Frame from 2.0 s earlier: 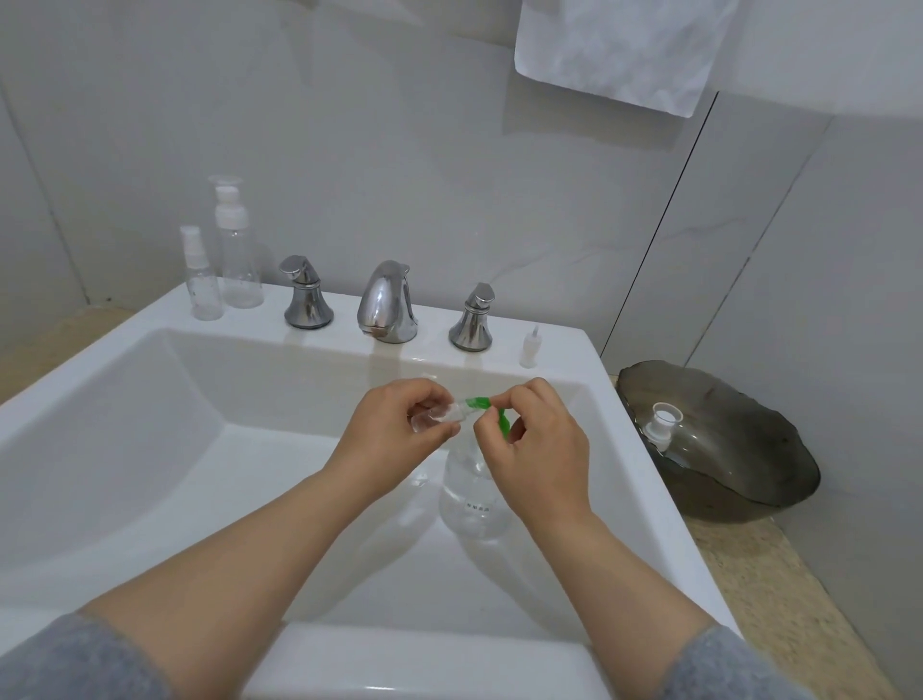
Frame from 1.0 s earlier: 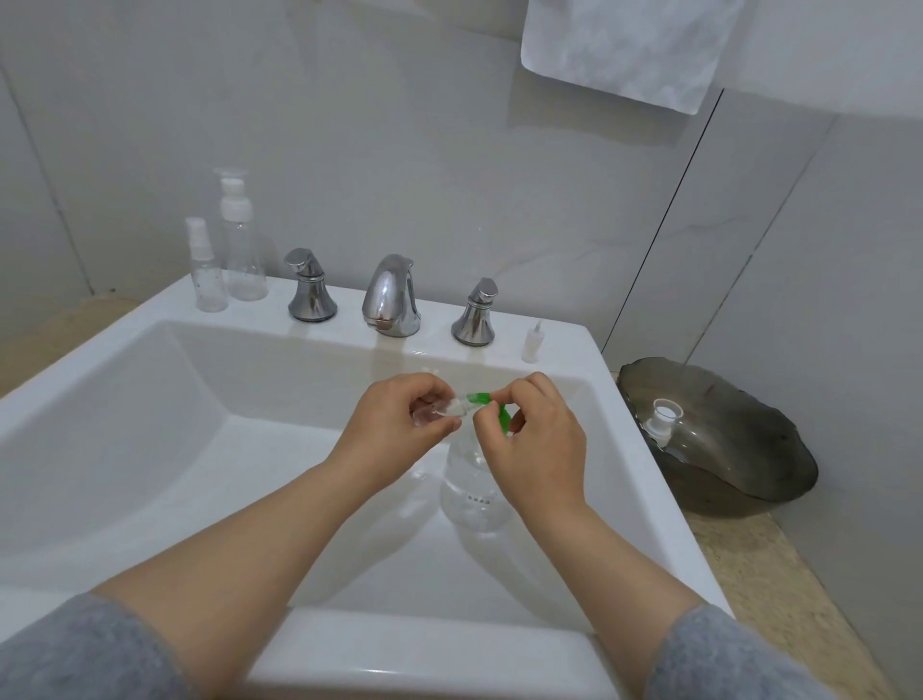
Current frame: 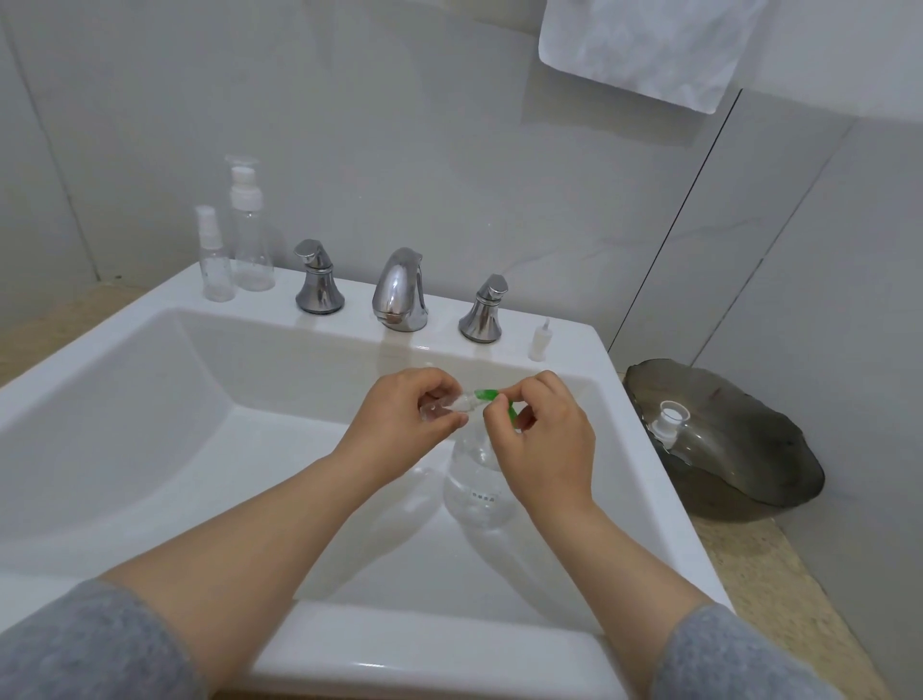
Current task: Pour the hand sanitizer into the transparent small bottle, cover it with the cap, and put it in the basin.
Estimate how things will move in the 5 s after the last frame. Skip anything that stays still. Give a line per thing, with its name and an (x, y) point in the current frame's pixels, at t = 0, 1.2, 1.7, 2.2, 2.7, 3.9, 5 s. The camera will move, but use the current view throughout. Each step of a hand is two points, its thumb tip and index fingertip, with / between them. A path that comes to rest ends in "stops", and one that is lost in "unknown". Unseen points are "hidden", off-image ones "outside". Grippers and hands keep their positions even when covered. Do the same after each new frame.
small clear plastic bottle: (447, 407) (446, 407) (448, 397) (449, 403) (446, 407) (458, 405) (441, 370)
left hand: (465, 416)/(461, 400) (464, 418)/(460, 403) (467, 409)/(463, 392) (469, 414)/(465, 395) (466, 418)/(464, 403) (468, 420)/(457, 406) (451, 382)/(435, 369)
right hand: (499, 401)/(500, 413) (500, 402)/(497, 409) (505, 398)/(497, 395) (504, 395)/(500, 406) (501, 404)/(494, 407) (508, 397)/(494, 381) (535, 349)/(543, 348)

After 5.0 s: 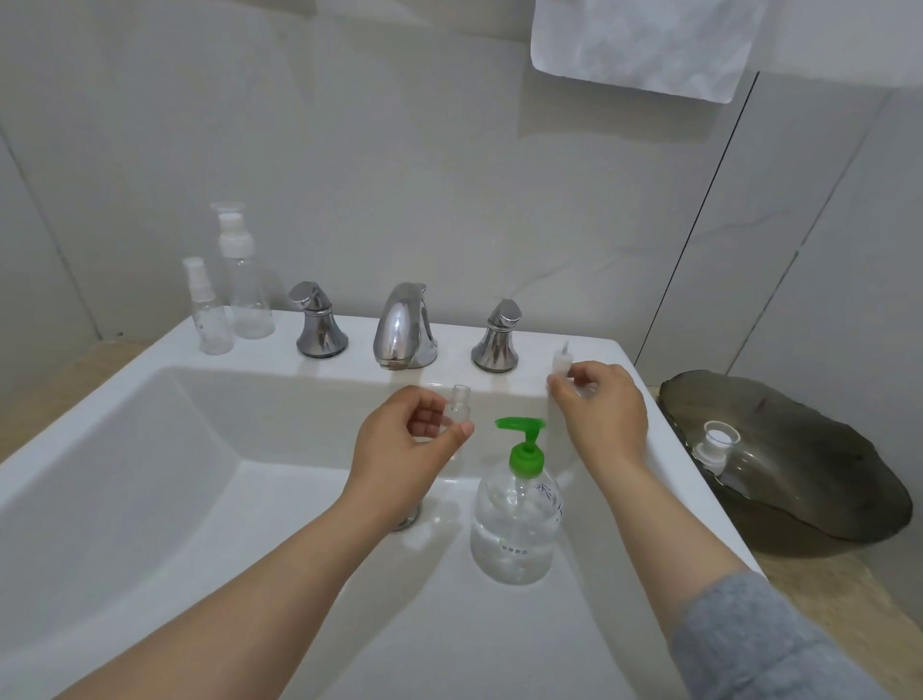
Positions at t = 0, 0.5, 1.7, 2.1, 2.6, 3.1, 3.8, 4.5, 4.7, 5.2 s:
small clear plastic bottle: (456, 411) (454, 408) (481, 417) (477, 417) (479, 419) (476, 427) (473, 423) (469, 424) (467, 423) (475, 424)
white spray cap: (562, 362) (555, 374) (524, 375) (512, 385) (515, 387) (517, 400) (510, 394) (510, 404) stops
left hand: (468, 424)/(449, 410) (464, 418)/(449, 404) (486, 425)/(487, 406) (486, 425)/(490, 405) (491, 427)/(490, 405) (495, 433)/(492, 406) (491, 432)/(486, 405) (491, 434)/(480, 411) stops
right hand: (557, 375)/(565, 372) (548, 381)/(565, 378) (527, 370)/(525, 354) (509, 393)/(502, 360) (507, 393)/(514, 350) (496, 404)/(504, 372) (498, 404)/(508, 376) (509, 394)/(515, 391) (511, 404)/(511, 362) (510, 407)/(510, 389)

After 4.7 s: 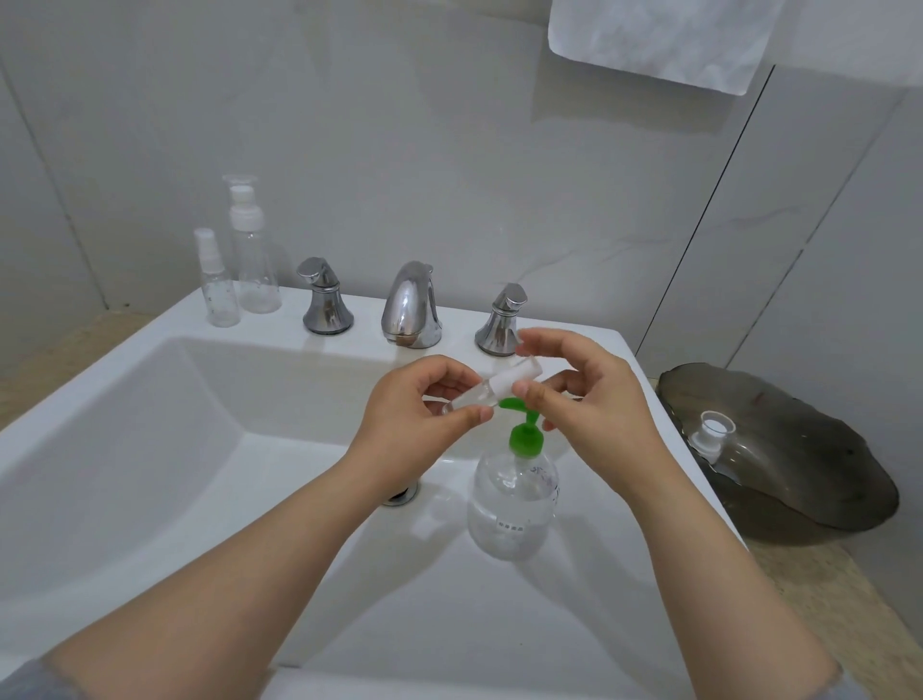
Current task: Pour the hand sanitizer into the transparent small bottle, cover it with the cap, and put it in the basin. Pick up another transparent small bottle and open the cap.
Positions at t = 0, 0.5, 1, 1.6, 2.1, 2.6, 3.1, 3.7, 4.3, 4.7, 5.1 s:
small clear plastic bottle: (472, 398) (480, 399) (486, 399) (711, 431) (746, 460) stops
white spray cap: (513, 378) (520, 380) (523, 375) (749, 380) (784, 470) (771, 476) stops
left hand: (493, 410)/(483, 388) (495, 411)/(487, 390) (502, 414)/(490, 390) (503, 453)/(496, 441) (499, 453)/(495, 441) (498, 445)/(496, 438) (432, 402)/(429, 398) (329, 338)/(333, 330) (248, 259)/(212, 222) (250, 297)/(190, 259) (249, 303)/(226, 291)
right hand: (515, 383)/(516, 342) (513, 386)/(514, 369) (517, 375)/(524, 353) (728, 379)/(743, 373) (774, 464)/(775, 466) (775, 460)/(785, 441) (522, 398)/(522, 381) (503, 405)/(499, 377) stops

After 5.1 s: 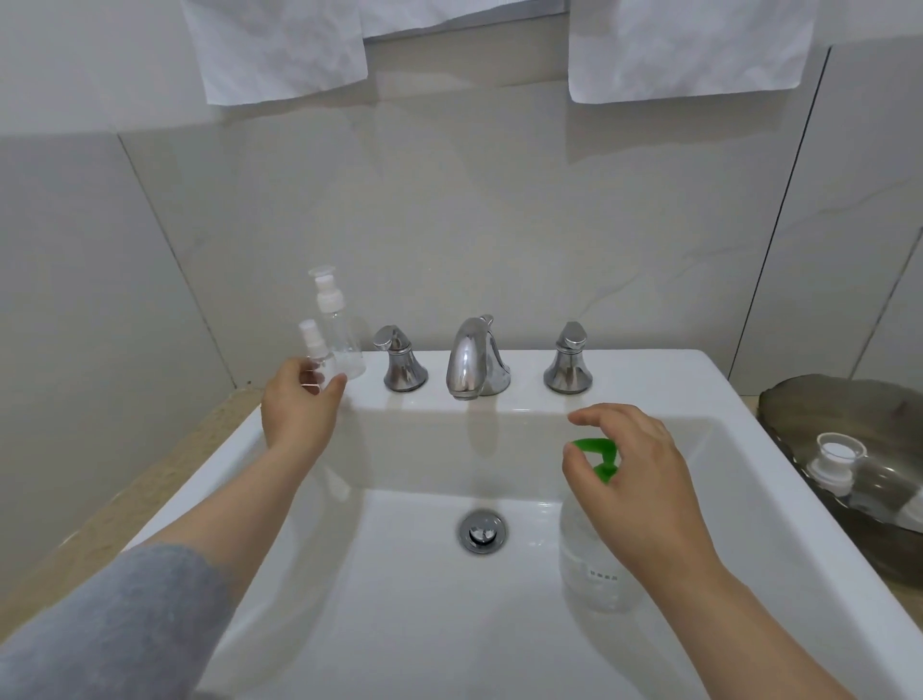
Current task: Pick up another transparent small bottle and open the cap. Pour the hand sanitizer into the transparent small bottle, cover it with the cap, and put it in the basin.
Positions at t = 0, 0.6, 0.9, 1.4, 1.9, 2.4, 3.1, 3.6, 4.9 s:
small clear plastic bottle: (325, 371) (511, 494) (524, 511) (519, 501) (525, 504) (522, 505) (536, 490) (550, 479) (550, 470)
white spray cap: (313, 339) (534, 447) (574, 491) (580, 479) (580, 486) (592, 490) (674, 427) (635, 380) (625, 385)
left hand: (338, 373)/(318, 365) (522, 513)/(520, 484) (535, 530)/(542, 484) (531, 521)/(530, 482) (533, 523)/(533, 487) (530, 525)/(533, 490) (541, 512)/(533, 483) (551, 504)/(547, 479) (551, 488)/(547, 459)
right hand: (573, 444)/(566, 416) (649, 422)/(636, 435) (579, 452)/(600, 492) (575, 487)/(571, 473) (569, 470)/(578, 499) (576, 501)/(568, 480) (658, 432)/(664, 406) (632, 373)/(641, 363) (606, 467)/(584, 445)

